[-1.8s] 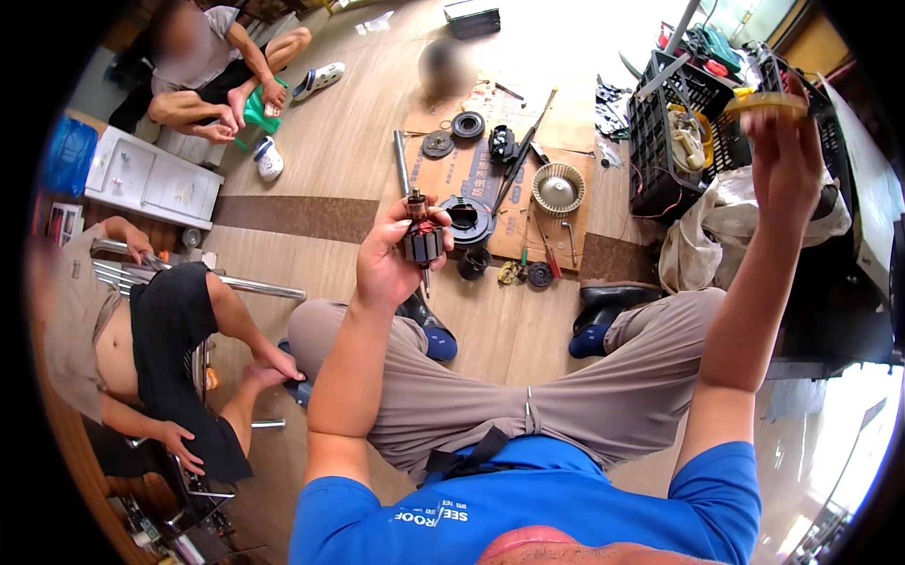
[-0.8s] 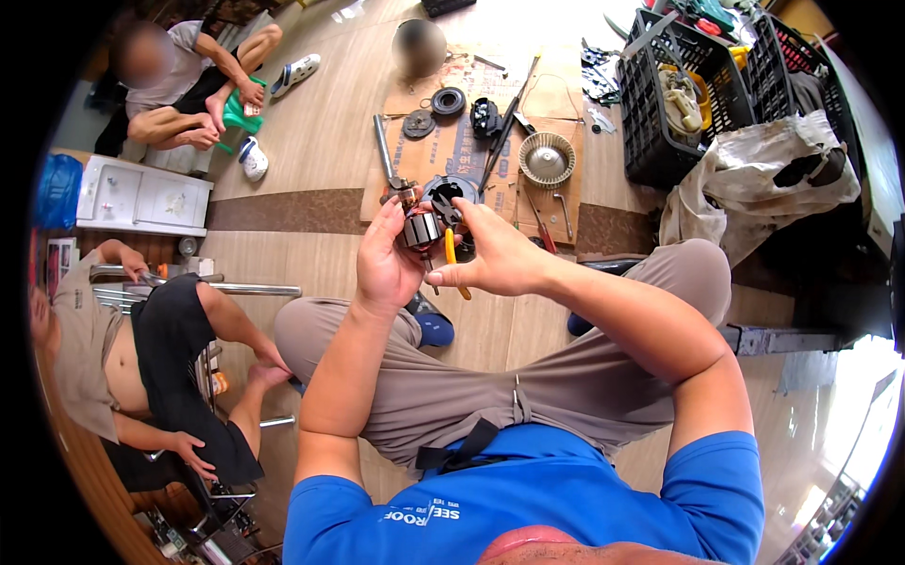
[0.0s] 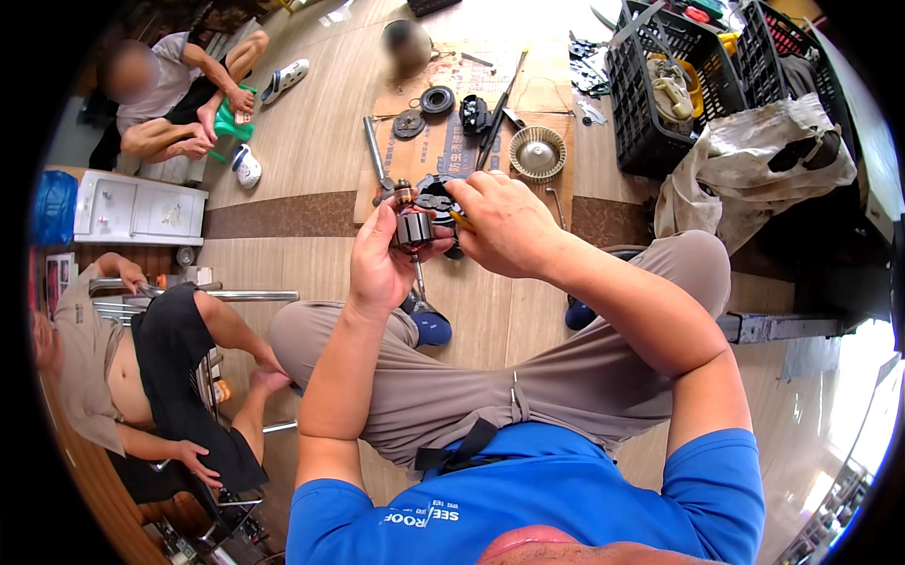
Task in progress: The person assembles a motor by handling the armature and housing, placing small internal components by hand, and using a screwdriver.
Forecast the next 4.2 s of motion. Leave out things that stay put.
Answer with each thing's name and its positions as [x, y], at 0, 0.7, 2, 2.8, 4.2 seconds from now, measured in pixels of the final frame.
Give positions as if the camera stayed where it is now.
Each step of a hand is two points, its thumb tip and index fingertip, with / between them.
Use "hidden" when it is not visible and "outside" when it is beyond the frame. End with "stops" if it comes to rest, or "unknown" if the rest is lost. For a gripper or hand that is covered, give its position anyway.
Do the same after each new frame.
motor armature with copper windings: [413, 229] [411, 231] [422, 241] [445, 251] [422, 237]
yellow-handled cutting pliers: [455, 215] [440, 206] [449, 198] [484, 231] [465, 218]
left hand: [376, 205]/[414, 192] [376, 206]/[417, 199] [386, 214]/[425, 204] [405, 221]/[444, 210] [389, 210]/[423, 205]
right hand: [469, 227]/[457, 187] [471, 218]/[459, 187] [464, 189]/[461, 213] [445, 214]/[437, 235] [477, 223]/[472, 204]

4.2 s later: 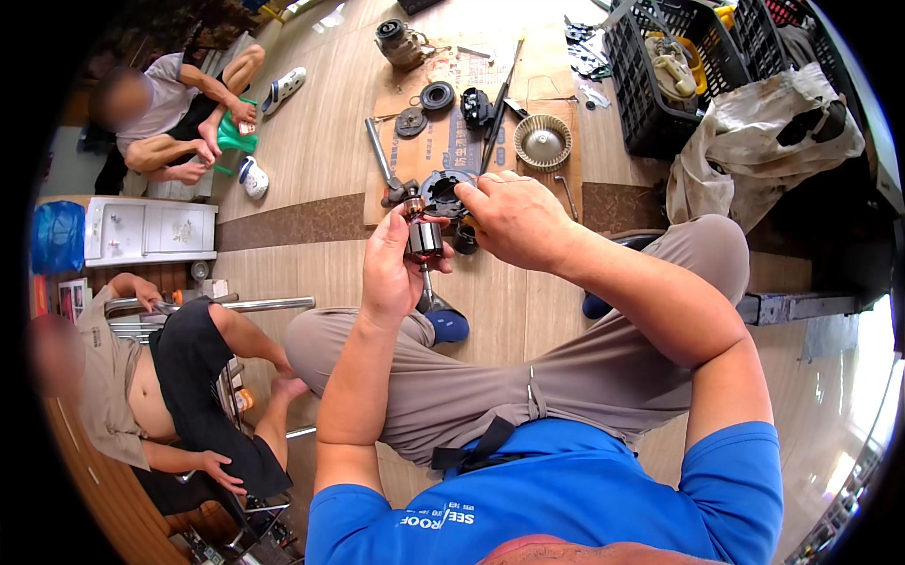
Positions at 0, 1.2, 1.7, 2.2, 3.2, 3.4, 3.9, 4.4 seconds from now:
motor armature with copper windings: [424, 237] [402, 232] [479, 285] [486, 295] hidden hidden [482, 288] [482, 288]
yellow-handled cutting pliers: [464, 216] [527, 217] [543, 268] [554, 271] stops
thin copper wire: hidden hidden hidden hidden hidden hidden [634, 152] [520, 143]
left hand: [390, 212]/[426, 204] [372, 205]/[384, 214] [486, 256]/[475, 261] [482, 279]/[476, 287] [492, 223]/[511, 256] [486, 192]/[515, 206] [385, 182]/[371, 142] [264, 155]/[283, 149]
right hand: [482, 218]/[476, 199] [550, 235]/[549, 229] [554, 280]/[560, 267] [533, 251]/[534, 246] [601, 257]/[603, 258] [615, 284]/[616, 285] [672, 158]/[668, 152] [620, 176]/[610, 160]

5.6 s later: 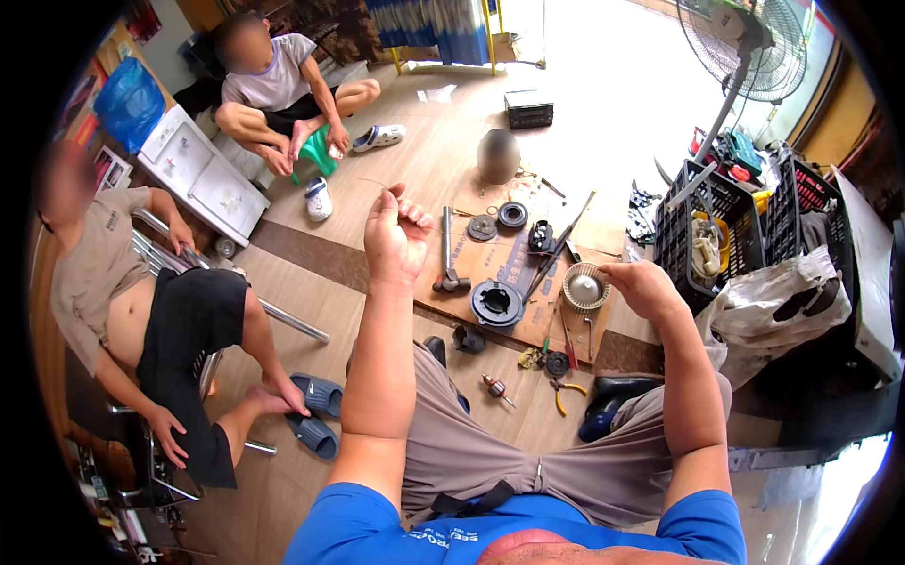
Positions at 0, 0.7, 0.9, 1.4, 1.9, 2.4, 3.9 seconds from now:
thin copper wire: [488, 246] [495, 219] [496, 280] [523, 274] [543, 269] [536, 252] [522, 273]
left hand: [384, 189]/[401, 189] [456, 207]/[473, 204] [472, 209]/[490, 208] [477, 223]/[499, 232] [530, 265]/[534, 282] [528, 253]/[535, 262] [458, 221]/[465, 245]
right hand: [607, 277]/[603, 269] [530, 288]/[534, 242] [517, 284]/[514, 278] [540, 281]/[540, 278] [555, 268]/[559, 264] [552, 254]/[558, 258] [536, 269]/[534, 282]

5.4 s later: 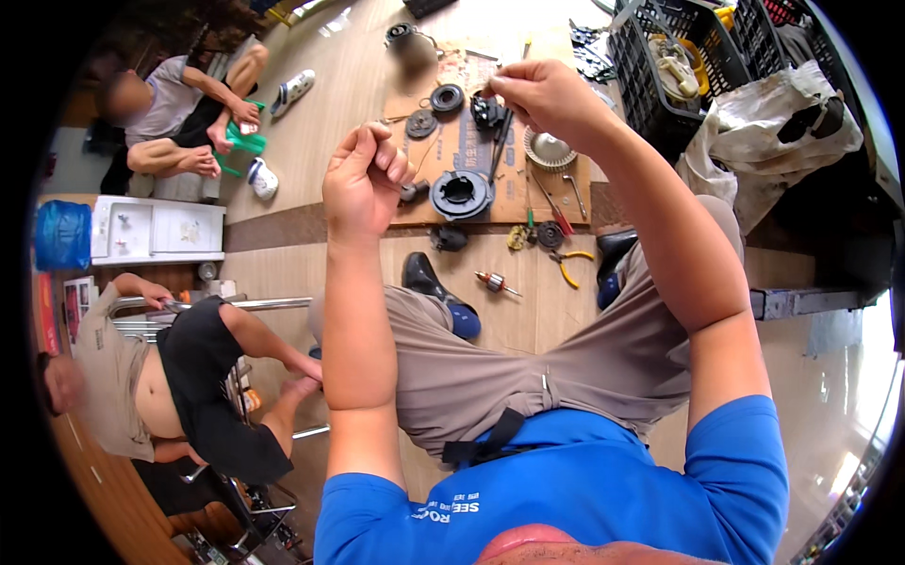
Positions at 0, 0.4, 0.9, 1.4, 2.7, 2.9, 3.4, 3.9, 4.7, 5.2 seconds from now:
thin copper wire: [436, 109] [423, 153] [429, 177] [437, 165] [466, 154] [465, 155] [451, 131] [452, 125] [454, 140] [440, 139]
left hand: [364, 129]/[386, 134] [354, 130]/[374, 134] [353, 128]/[375, 128] [367, 126]/[389, 121] [461, 159]/[477, 168] [466, 158]/[480, 173] [444, 143]/[459, 157] [430, 138]/[449, 144] [438, 145]/[447, 157] [413, 135]/[432, 148]
right hand: [486, 85]/[482, 99] [482, 134]/[457, 81] [448, 173]/[472, 163] [461, 155]/[485, 149] [470, 149]/[480, 140] [469, 150]/[484, 144] [464, 130]/[481, 132] [463, 122]/[482, 130] [471, 142]/[478, 137] [452, 143]/[470, 149]

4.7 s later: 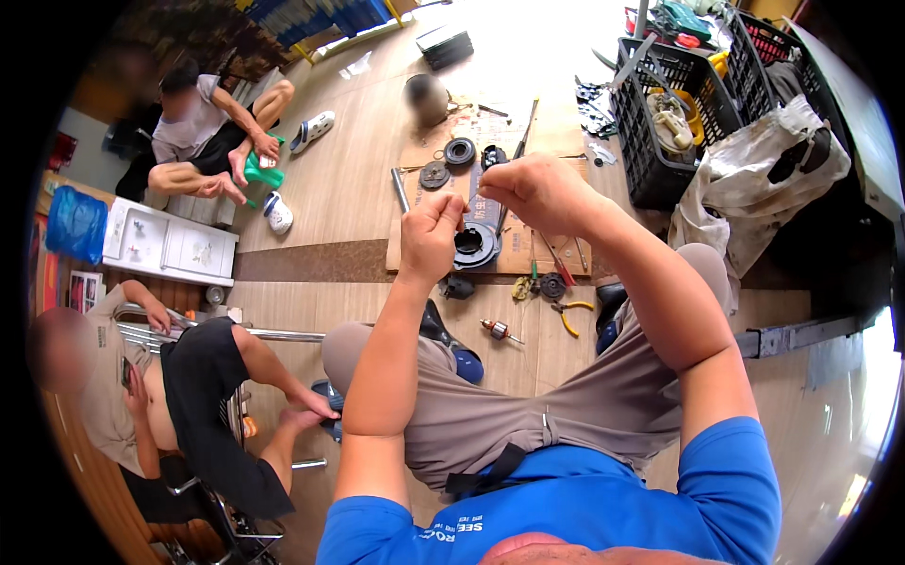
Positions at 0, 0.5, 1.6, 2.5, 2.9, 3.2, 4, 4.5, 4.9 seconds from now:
thin copper wire: [471, 194] [459, 192] [483, 203] [453, 207] [482, 197] [451, 202] [471, 198] [446, 202] [435, 230]
left hand: [457, 197]/[464, 209] [434, 187]/[451, 199] [481, 208]/[490, 227] [438, 182]/[446, 201] [482, 205]/[485, 225] [415, 185]/[435, 199] [488, 212]/[488, 227] [427, 186]/[448, 193] [381, 184]/[402, 192]
right hand: [487, 196]/[493, 192] [470, 197]/[485, 203] [483, 202]/[498, 198] [475, 234]/[487, 230] [487, 190]/[500, 186] [465, 215]/[475, 219] [480, 222]/[493, 210] [463, 213]/[461, 207] [447, 245]/[451, 241]

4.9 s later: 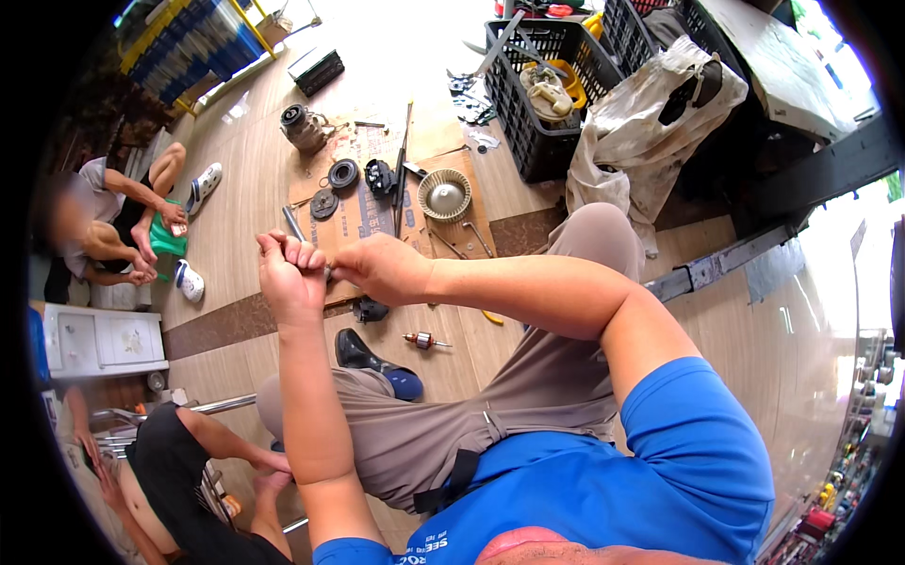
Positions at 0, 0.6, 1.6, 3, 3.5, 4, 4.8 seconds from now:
thin copper wire: [324, 264] [345, 227] [329, 256] [342, 229] [334, 238] [335, 284] [345, 230]
left hand: [263, 232]/[283, 235] [342, 220]/[359, 246] [288, 227]/[311, 232] [305, 225]/[332, 246] [313, 219]/[333, 235] [246, 232]/[284, 248] [330, 222]/[351, 240]
right hand: [338, 276]/[341, 271] [361, 247]/[364, 238] [347, 277]/[350, 272] [351, 224]/[359, 222] [345, 257]/[343, 254] [362, 291]/[369, 292] [360, 240]/[373, 230]

